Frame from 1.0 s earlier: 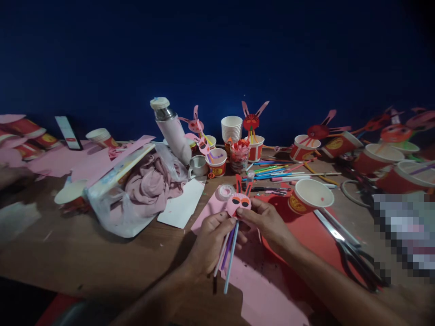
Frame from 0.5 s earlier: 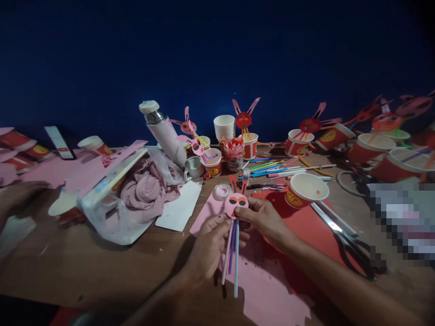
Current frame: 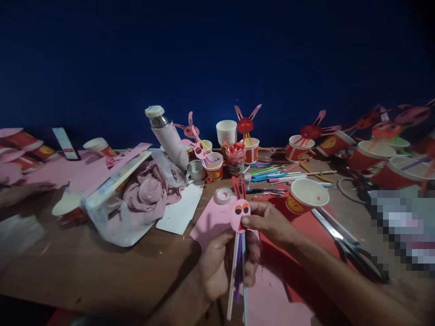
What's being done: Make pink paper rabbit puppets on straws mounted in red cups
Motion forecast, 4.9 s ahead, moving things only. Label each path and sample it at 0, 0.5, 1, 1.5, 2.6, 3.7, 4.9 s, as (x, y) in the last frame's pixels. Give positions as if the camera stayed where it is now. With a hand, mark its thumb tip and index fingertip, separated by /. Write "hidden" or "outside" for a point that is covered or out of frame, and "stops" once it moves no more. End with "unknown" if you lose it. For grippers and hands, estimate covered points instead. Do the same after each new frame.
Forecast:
pink paper rabbit head with red ears: (241, 213) (252, 220) (234, 209) (241, 207) (244, 212) (244, 225) (247, 226)
bunch of blue, purple and pink straws: (239, 270) (244, 274) (227, 249) (231, 247) (235, 252) (243, 277) (236, 273)
left hand: (239, 228)/(254, 239) (244, 242)/(258, 253) (232, 220)/(234, 227) (239, 219)/(239, 227) (242, 223)/(241, 231) (243, 238)/(238, 244) (240, 237)/(236, 244)
right hand: (241, 222)/(237, 224) (252, 238)/(248, 238) (253, 198)/(242, 204) (238, 214)/(239, 213) (239, 216)/(246, 224) (242, 233)/(248, 236) (264, 236)/(254, 226)

